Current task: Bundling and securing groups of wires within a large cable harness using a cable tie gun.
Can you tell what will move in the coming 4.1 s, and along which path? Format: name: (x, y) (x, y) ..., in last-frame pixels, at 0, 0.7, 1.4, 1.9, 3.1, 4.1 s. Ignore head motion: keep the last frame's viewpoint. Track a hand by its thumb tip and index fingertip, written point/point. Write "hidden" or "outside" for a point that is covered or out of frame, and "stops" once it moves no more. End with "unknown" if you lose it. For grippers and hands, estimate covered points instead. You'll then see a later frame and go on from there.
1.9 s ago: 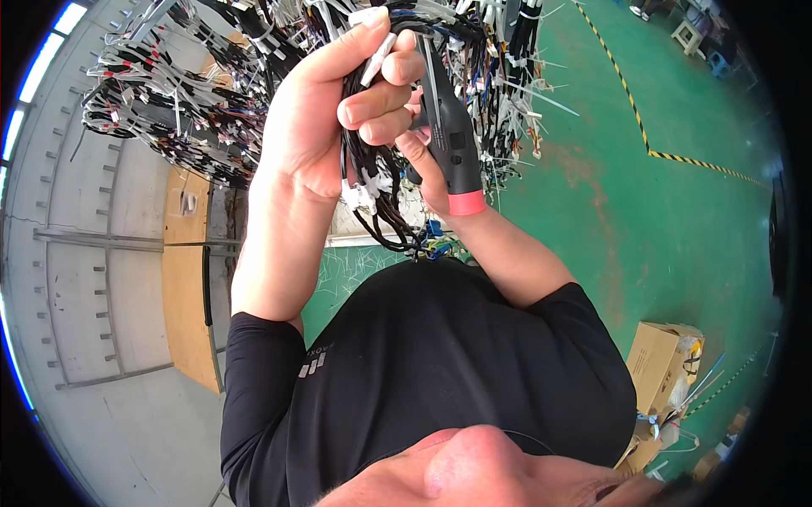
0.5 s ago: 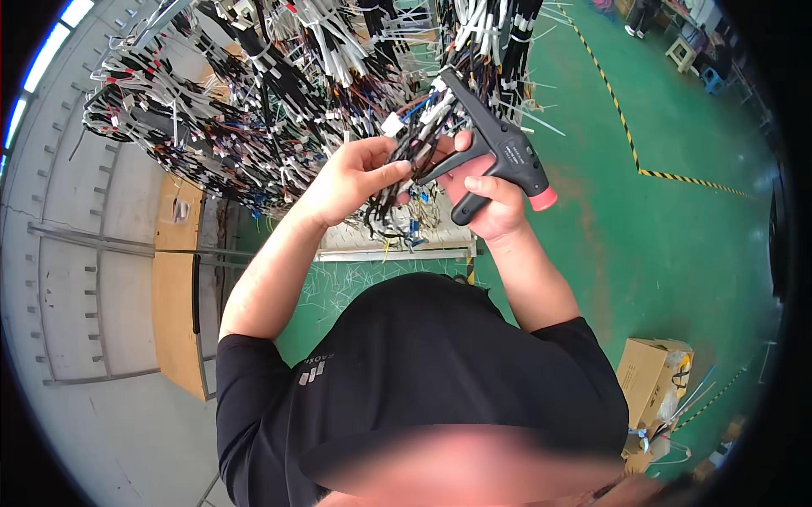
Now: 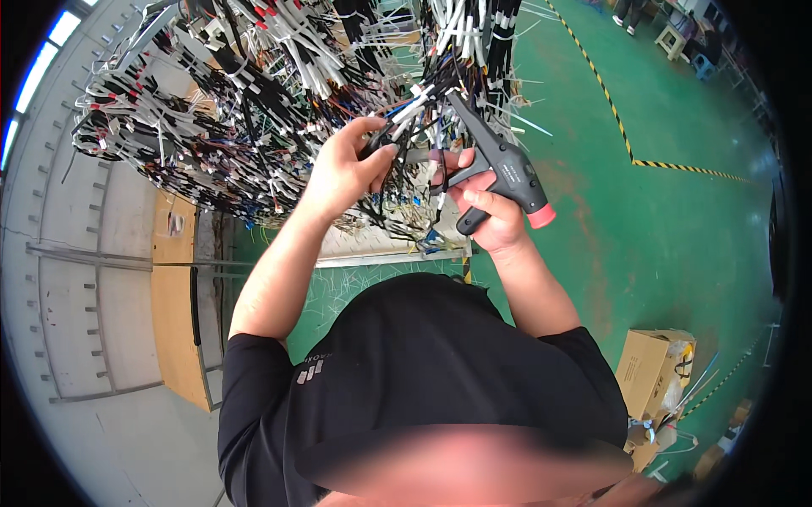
black cable tie gun with red cap: (505, 170) (503, 169) (482, 179) (481, 183) (489, 173) (512, 176)
black and white wire harness bundle: (406, 127) (388, 79) (399, 73) (406, 79) (426, 76) (438, 74)
left hand: (394, 149)/(387, 143) (373, 97)/(358, 85) (375, 71)/(350, 80) (382, 98)/(373, 98) (425, 115)/(413, 76) (421, 92)/(411, 91)
right hand: (474, 197)/(464, 161) (465, 195)/(460, 155) (446, 204)/(439, 170) (443, 200)/(441, 168) (458, 193)/(455, 159) (480, 194)/(482, 166)

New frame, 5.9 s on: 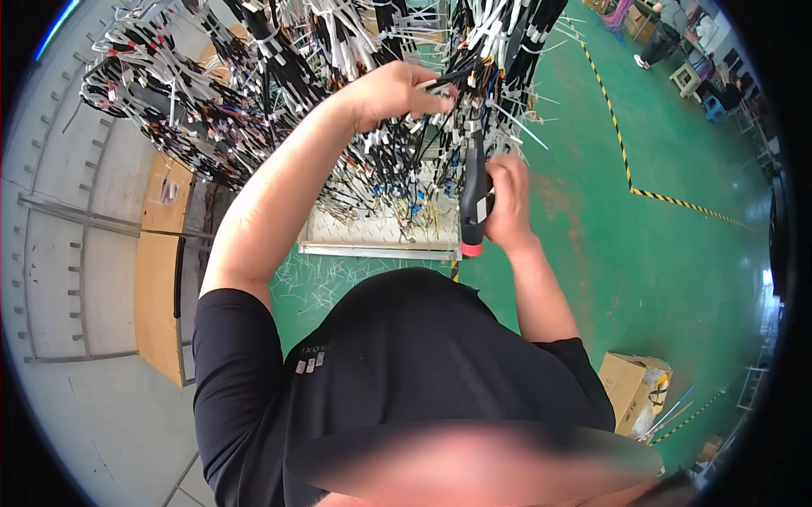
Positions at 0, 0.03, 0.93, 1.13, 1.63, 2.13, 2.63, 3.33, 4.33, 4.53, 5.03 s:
black cable tie gun with red cap: (475, 194) (474, 195) (532, 130) (548, 151) (558, 168) (566, 162) (564, 164) (542, 182) (512, 157) (510, 157) (522, 140)
black and white wire harness bundle: (454, 76) (454, 78) (454, 97) (466, 108) (483, 128) (484, 136) (491, 121) (406, 106) (345, 57) (341, 67) (364, 96)
left hand: (453, 106)/(452, 99) (453, 116)/(452, 99) (434, 138)/(434, 124) (435, 155)/(441, 139) (501, 186)/(481, 150) (469, 207)/(459, 177) (510, 194)/(481, 148) (375, 121)/(381, 140) (310, 51)/(323, 80) (307, 52)/(319, 79) (334, 66)/(338, 95)
right hand: (476, 190)/(487, 168) (475, 191)/(486, 170) (501, 150)/(507, 122) (516, 166)/(520, 135) (531, 193)/(522, 158) (544, 184)/(532, 152) (539, 189)/(528, 155) (514, 207)/(507, 171) (489, 172)/(481, 141) (489, 174)/(479, 149) (504, 161)/(493, 126)

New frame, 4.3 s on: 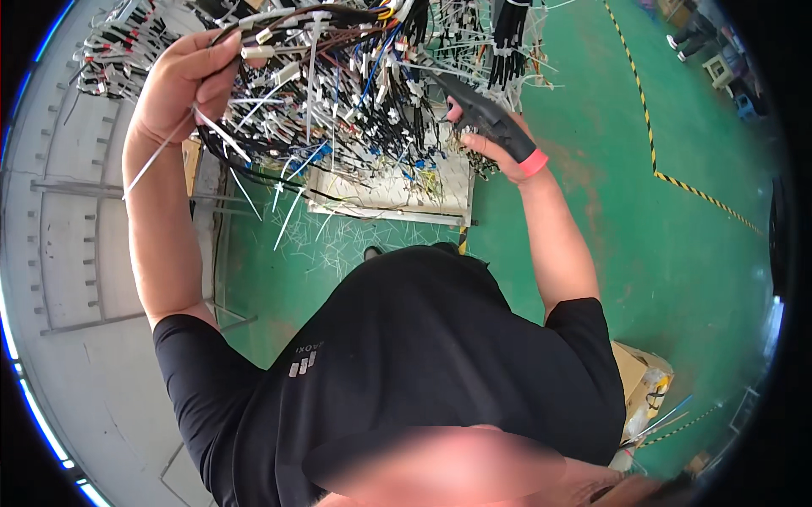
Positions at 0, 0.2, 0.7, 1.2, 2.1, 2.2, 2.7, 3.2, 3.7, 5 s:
black cable tie gun with red cap: (492, 123) (487, 124) (501, 104) (514, 105) (447, 121) (449, 124) (468, 164) (484, 183) (462, 136) (512, 183)
black and white wire harness bundle: (273, 32) (272, 42) (289, 69) (310, 60) (327, 85) (329, 84) (335, 86) (355, 93) (344, 90) (358, 88)
left hand: (234, 34)/(253, 59) (234, 35)/(249, 58) (257, 45)/(261, 73) (277, 67)/(280, 94) (310, 135)/(311, 131) (307, 129)/(307, 131) (319, 141)/(326, 146) (331, 157)/(357, 154) (317, 162)/(342, 155) (342, 153)/(337, 155)
right hand: (463, 139)/(455, 104) (461, 142)/(451, 114) (479, 128)/(467, 88) (481, 144)/(470, 106) (412, 145)/(414, 107) (412, 144)/(416, 107) (431, 189)/(432, 148) (441, 204)/(450, 161) (414, 149)/(431, 115) (468, 190)/(478, 150)

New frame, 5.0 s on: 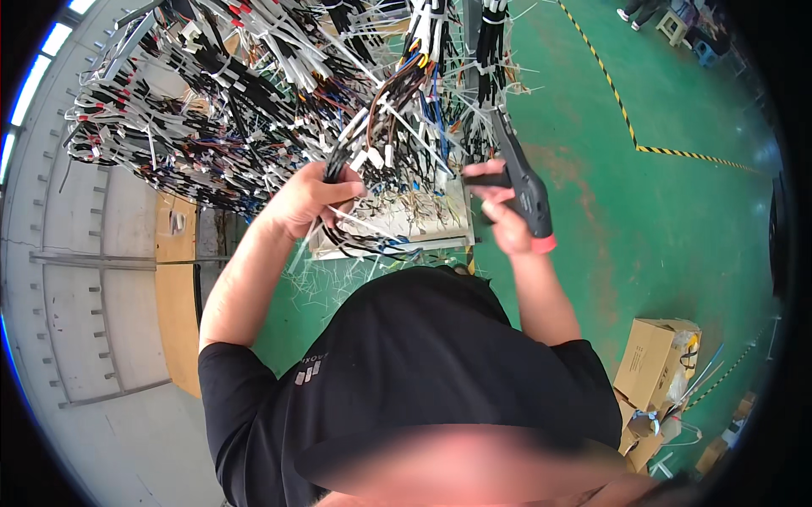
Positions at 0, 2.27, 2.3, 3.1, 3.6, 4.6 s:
black cable tie gun with red cap: (524, 188) (472, 177) (473, 180) (474, 184) (468, 185) (484, 176)
black and white wire harness bundle: (368, 124) (356, 118) (354, 118) (357, 123) (358, 121) (389, 119)
left hand: (364, 189)/(358, 192) (338, 192)/(329, 209) (339, 191)/(328, 208) (348, 192)/(340, 207) (350, 192)/(342, 206) (363, 197)/(352, 189)
right hand: (487, 203)/(487, 165) (474, 162)/(479, 137) (473, 166)/(476, 140) (445, 214)/(432, 176) (437, 220)/(423, 183) (450, 196)/(442, 177)

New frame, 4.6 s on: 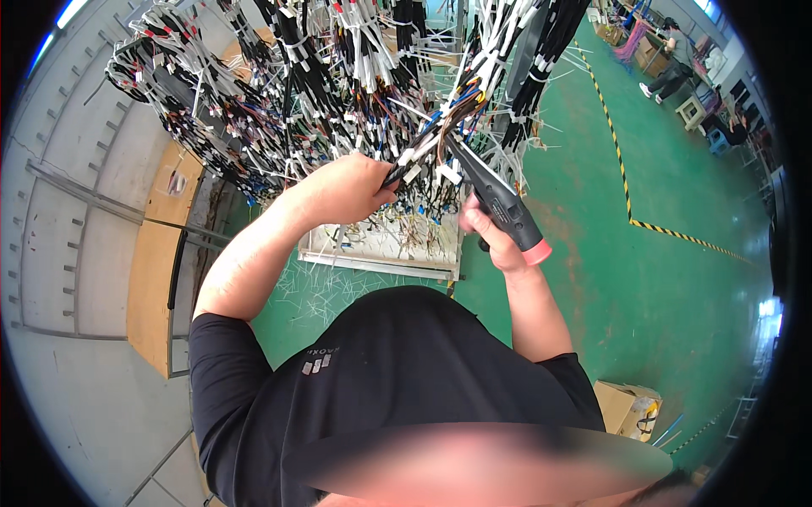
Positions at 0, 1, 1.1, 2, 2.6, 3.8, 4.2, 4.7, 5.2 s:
black cable tie gun with red cap: (501, 205) (526, 157) (511, 150) (540, 124) (480, 148) (510, 236) (571, 187) (562, 150) (556, 164)
black and white wire harness bundle: (431, 137) (397, 112) (399, 108) (395, 118) (401, 122) (463, 155) (445, 145) stops
left hand: (391, 200)/(381, 189) (355, 160)/(340, 175) (351, 156)/(337, 173) (352, 162)/(328, 181) (358, 168)/(350, 179) (465, 218)/(467, 211) (429, 217)/(422, 211) (417, 215)/(409, 208) (424, 219)/(416, 210)
right hand: (468, 216)/(465, 199) (500, 169)/(498, 139) (483, 161)/(481, 134) (517, 142)/(509, 120) (457, 161)/(458, 141) (478, 243)/(481, 221) (548, 203)/(543, 173) (558, 178)/(536, 150) (547, 182)/(532, 156)

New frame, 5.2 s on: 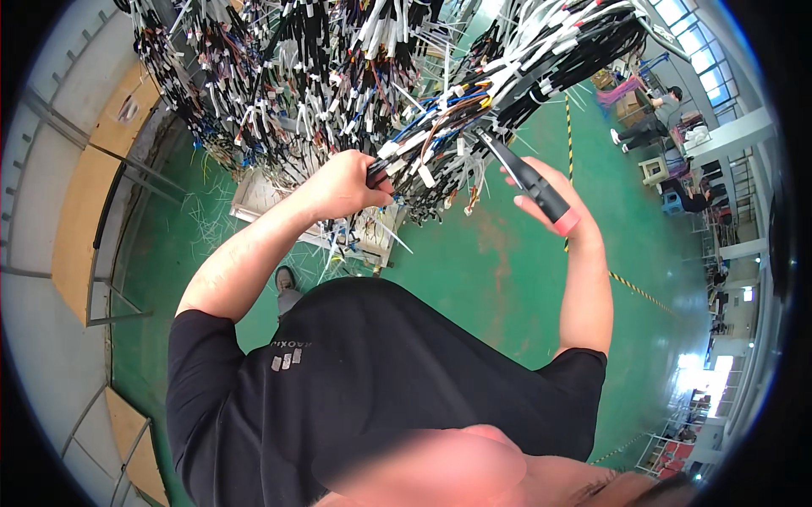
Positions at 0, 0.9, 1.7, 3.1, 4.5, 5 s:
black cable tie gun with red cap: (533, 185) (497, 223) (559, 159) (532, 133) (509, 243) (514, 182)
black and white wire harness bundle: (425, 129) (439, 129) (454, 138) (459, 126) (457, 139) (440, 141)
left hand: (385, 203)/(378, 192) (395, 193)/(397, 182) (421, 185)/(404, 188) (416, 183)/(400, 179) (420, 189)/(414, 206) (410, 190)/(404, 198)
right hand: (519, 199)/(511, 171) (501, 221)/(511, 200) (535, 186)/(527, 155) (511, 172)/(509, 149) (475, 244)/(487, 218) (479, 192)/(484, 159)

